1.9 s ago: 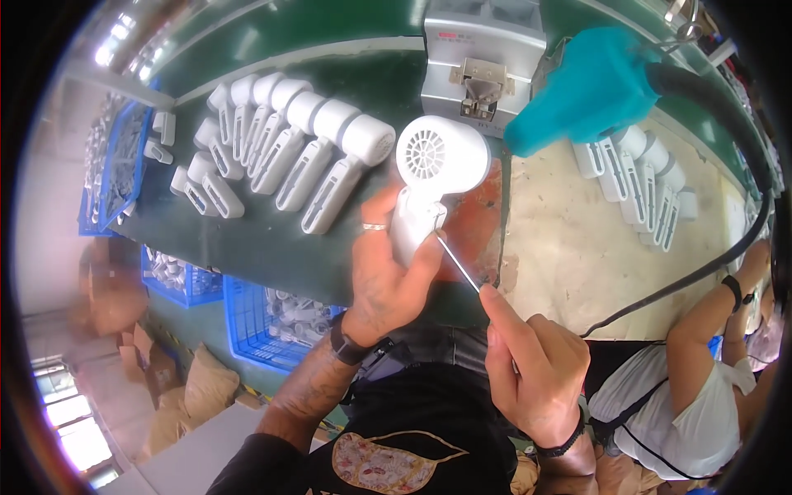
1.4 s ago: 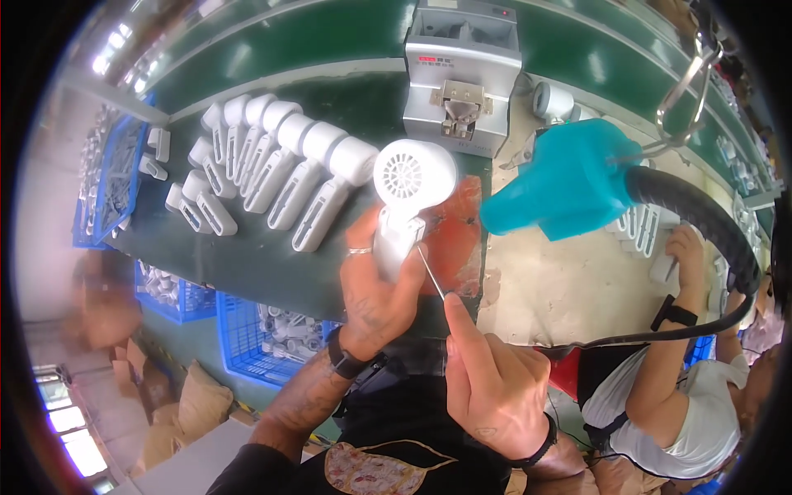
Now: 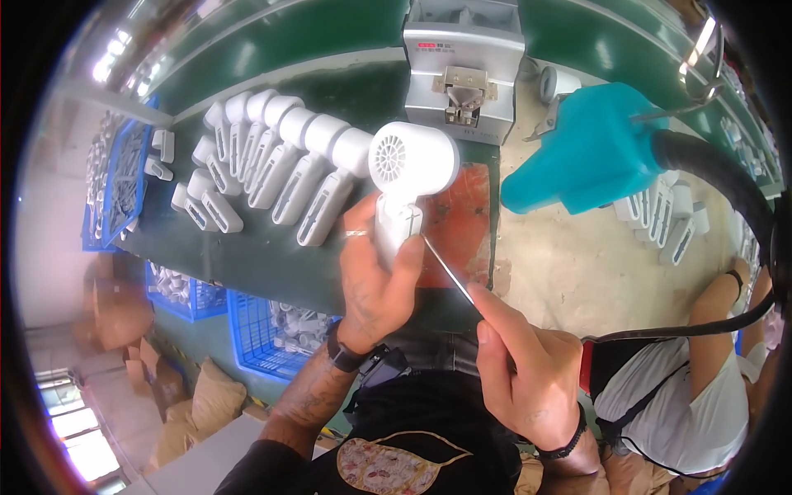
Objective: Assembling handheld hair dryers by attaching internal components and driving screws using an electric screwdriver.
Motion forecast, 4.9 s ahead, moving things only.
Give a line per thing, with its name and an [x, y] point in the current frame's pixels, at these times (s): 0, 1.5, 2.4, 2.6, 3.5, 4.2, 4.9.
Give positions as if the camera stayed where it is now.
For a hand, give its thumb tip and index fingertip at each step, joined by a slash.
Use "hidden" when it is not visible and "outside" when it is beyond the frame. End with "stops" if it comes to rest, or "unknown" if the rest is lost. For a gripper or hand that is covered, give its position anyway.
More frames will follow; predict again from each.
teal electric screwdriver: [587, 151] [587, 151] [664, 265] [641, 223] [615, 205] [656, 349] [619, 354]
white hair dryer: [406, 188] [419, 197] [509, 234] [508, 229] [504, 231] [175, 249] [176, 202]
white hair dryer: [213, 200] [213, 200] [213, 200] [213, 200] [213, 200] [213, 200] [202, 176]
white hair dryer: [192, 205] [192, 205] [192, 205] [192, 205] [192, 205] [192, 205] [183, 177]
left hand: [408, 241]/[386, 198] [410, 242]/[382, 185] [482, 248]/[502, 202] [482, 228]/[488, 203] [483, 235]/[489, 206] [195, 260]/[185, 260] [221, 173]/[193, 170]
right hand: [493, 328]/[479, 291] [519, 238]/[569, 182] [676, 289]/[602, 186] [633, 232]/[566, 156] [569, 207]/[547, 194] [657, 373]/[629, 321] [615, 386]/[574, 317]

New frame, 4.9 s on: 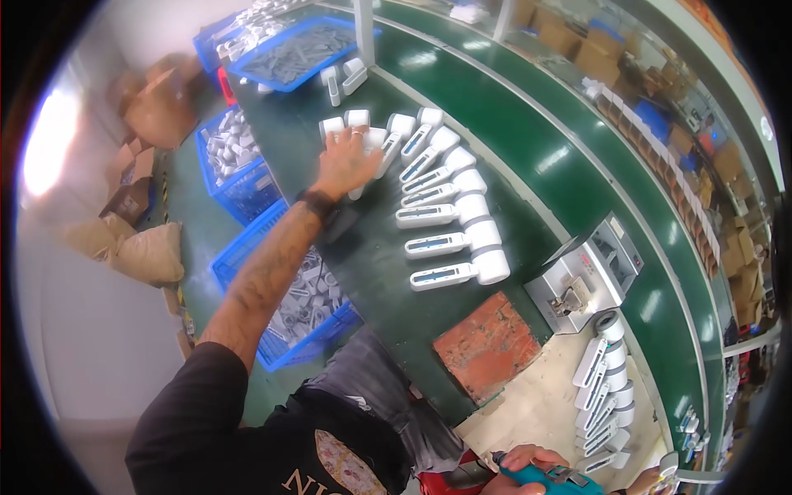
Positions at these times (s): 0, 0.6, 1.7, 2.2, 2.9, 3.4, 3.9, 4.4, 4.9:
teal electric screwdriver: [547, 479] [535, 469] [565, 477] [544, 471] [547, 480] [565, 459] outside outside [578, 453]
white hair dryer: [332, 131] [276, 162] hidden hidden hidden hidden hidden hidden hidden
white hair dryer: [462, 271] [462, 271] [462, 271] [462, 271] [481, 275] [279, 227] hidden hidden hidden
white hair dryer: [454, 241] [454, 241] [454, 241] [454, 241] [474, 245] [264, 226] hidden hidden hidden
white hair dryer: [445, 213] [445, 213] [440, 215] [305, 239] hidden hidden hidden hidden hidden
white hair dryer: [447, 189] [447, 189] [450, 192] [303, 211] hidden hidden hidden hidden hidden
white hair dryer: [441, 172] [441, 172] [444, 173] [291, 198] hidden hidden hidden hidden hidden
white hair dryer: [431, 152] [431, 152] [433, 155] [276, 186] hidden hidden hidden hidden hidden
white hair dryer: [422, 130] [422, 130] [420, 135] [264, 173] hidden hidden hidden hidden hidden
white hair dryer: [394, 141] [337, 166] hidden hidden hidden hidden hidden hidden hidden
white hair dryer: [372, 145] [315, 167] hidden hidden hidden hidden hidden hidden hidden
white hair dryer: [356, 124] [300, 149] hidden hidden hidden hidden hidden hidden hidden
white hair dryer: [596, 350] [596, 350] [596, 350] [596, 350] [596, 350] [596, 350] [596, 350] [609, 341] [536, 375]
left hand: [383, 158]/[365, 128] [323, 193]/[313, 161] [432, 211]/[425, 170] [294, 237]/[281, 207] [452, 288]/[455, 259] [270, 253]/[261, 232] [565, 370]/[565, 351] [584, 367]/[605, 354] [498, 374]/[528, 358]
right hand: [547, 486]/[534, 448] [552, 476]/[525, 456] [541, 471]/[530, 460] [554, 479]/[548, 460] [541, 493]/[545, 451] [571, 477]/[568, 438] outside/[580, 464] outside/[576, 473] [566, 449]/[567, 415]

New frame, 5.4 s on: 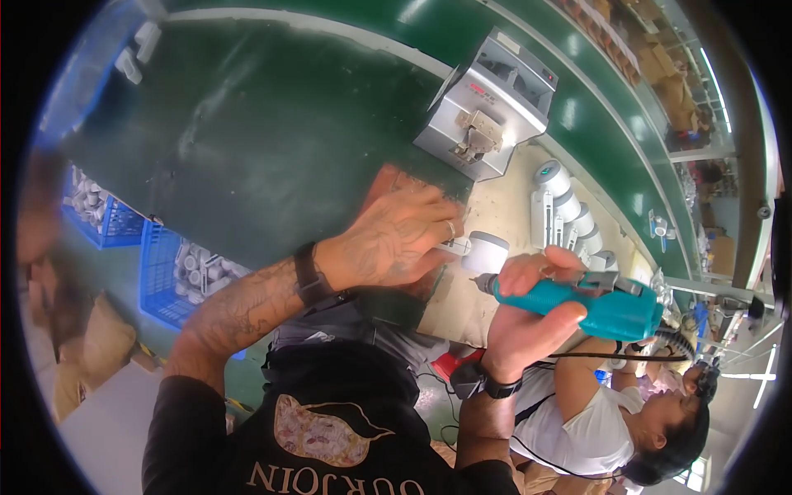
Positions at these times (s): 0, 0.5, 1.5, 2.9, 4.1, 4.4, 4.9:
teal electric screwdriver: [579, 301] [567, 260] [600, 246] [566, 202] [576, 162] [573, 238] [563, 232]
white hair dryer: [465, 249] [450, 246] [463, 237] [451, 226] [459, 225] stops
left hand: [444, 261]/[454, 236] [446, 257]/[450, 229] [452, 252]/[456, 220] [442, 241]/[445, 213] [437, 228]/[451, 211] stops
right hand: [582, 318]/[547, 245] [570, 265]/[530, 202] [622, 247]/[568, 193] [553, 191]/[521, 167] [560, 142]/[527, 134] [565, 236]/[529, 195] [546, 227]/[515, 206]

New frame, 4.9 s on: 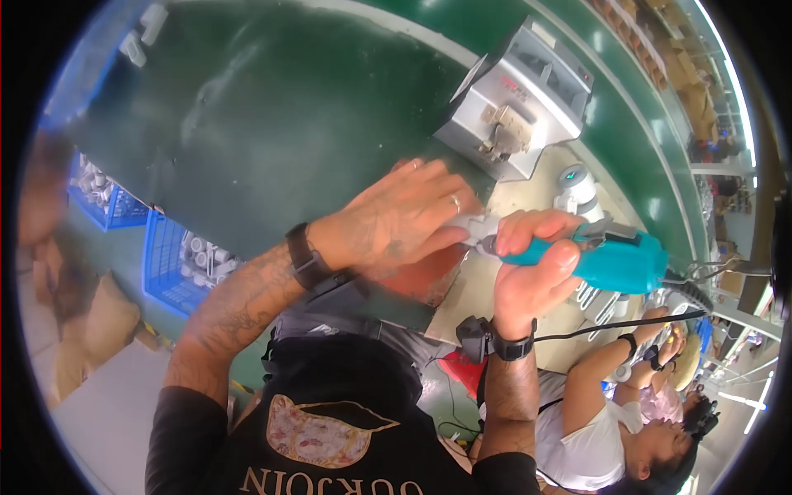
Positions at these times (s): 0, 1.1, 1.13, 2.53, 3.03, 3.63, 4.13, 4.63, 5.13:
teal electric screwdriver: [588, 255] [573, 387] [571, 391] [628, 162] [600, 158] [593, 230] [594, 207] [587, 127] [596, 265]
white hair dryer: [474, 229] [242, 71] stops
white hair dryer: [573, 189] [573, 189] [573, 189] [478, 241] [472, 238] [474, 243] [477, 240] [462, 233] [474, 239]
left hand: [453, 236]/[465, 214] [579, 218]/[558, 187] [578, 216]/[556, 187] [470, 255]/[477, 223] [461, 255]/[475, 219] [462, 257]/[474, 222] [465, 252]/[472, 217] [461, 251]/[477, 217] [463, 245]/[470, 219]
right hand: [572, 250]/[539, 219] [557, 407]/[545, 342] [555, 411]/[545, 347] [622, 137]/[584, 110] [586, 137]/[554, 125] [577, 220]/[543, 194] [581, 183]/[544, 170] [570, 108]/[541, 107] [587, 260]/[554, 217]

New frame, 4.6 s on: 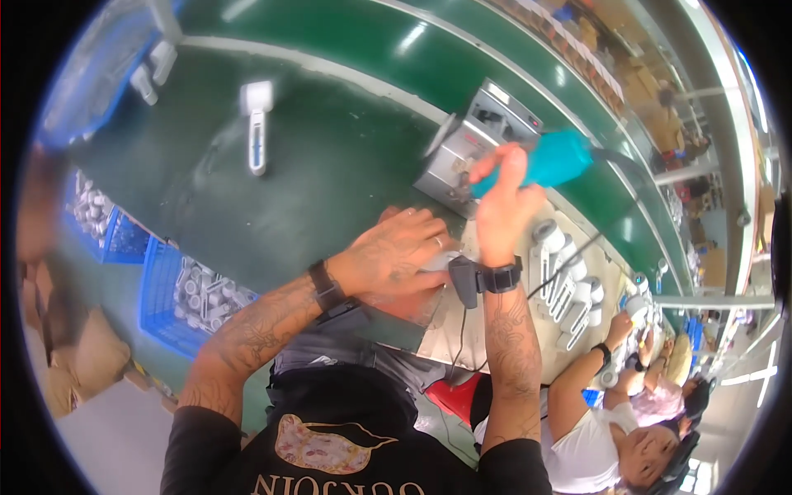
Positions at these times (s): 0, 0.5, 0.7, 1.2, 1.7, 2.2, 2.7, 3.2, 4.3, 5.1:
teal electric screwdriver: [535, 165] [550, 268] [541, 269] [555, 295] [549, 343] [541, 345] [546, 359] [557, 382] [547, 169] [538, 173]
white hair dryer: [443, 262] [453, 266] [451, 265] [467, 282] [375, 196] [321, 160] [322, 159] [313, 164] stops
white hair dryer: hidden hidden hidden hidden hidden hidden [542, 264] [527, 260] [440, 267] [445, 264]
left hand: [443, 276]/[454, 248] [444, 271]/[448, 250] [437, 272]/[449, 250] [432, 286]/[451, 266] [362, 218]/[359, 191] [316, 183]/[306, 161] [331, 170]/[324, 144] [528, 267]/[510, 250] [443, 281]/[452, 249] [441, 282]/[451, 249]
right hand: [520, 152]/[499, 154] [541, 263]/[514, 237] [525, 263]/[504, 243] [545, 289]/[526, 264] [553, 346]/[533, 324] [532, 350]/[514, 320] [531, 372]/[516, 329] [544, 395]/[531, 351] [525, 147]/[505, 146] [524, 161]/[499, 161]

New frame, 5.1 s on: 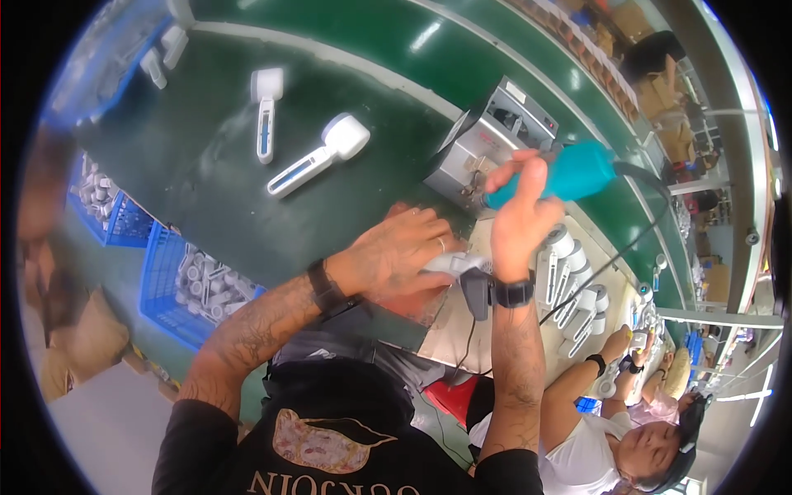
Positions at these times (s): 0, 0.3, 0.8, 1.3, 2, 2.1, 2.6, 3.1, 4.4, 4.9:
teal electric screwdriver: [557, 177] [567, 246] [554, 249] [576, 181] [571, 274] [565, 278] [552, 270] [587, 366] [557, 407] [556, 336]
white hair dryer: [455, 264] [463, 265] [460, 268] [460, 262] [467, 266] [465, 265] [461, 260] [436, 244] [290, 145] [290, 145]
white hair dryer: hidden hidden hidden hidden hidden hidden hidden hidden [559, 265] [526, 295]
left hand: [449, 282]/[462, 248] [451, 276]/[462, 244] [450, 282]/[456, 252] [449, 276]/[460, 245] [448, 266]/[466, 246] [445, 266]/[463, 246] [446, 262]/[462, 242] [415, 259]/[424, 237] [562, 274]/[538, 255] [481, 296]/[489, 277]
right hand: [544, 163]/[518, 162] [556, 237]/[531, 212] [538, 237]/[513, 229] [562, 160]/[537, 154] [564, 268]/[534, 236] [557, 276]/[528, 240] [532, 267]/[512, 254] [612, 377]/[588, 333] [546, 417]/[532, 371] [538, 335]/[528, 304]

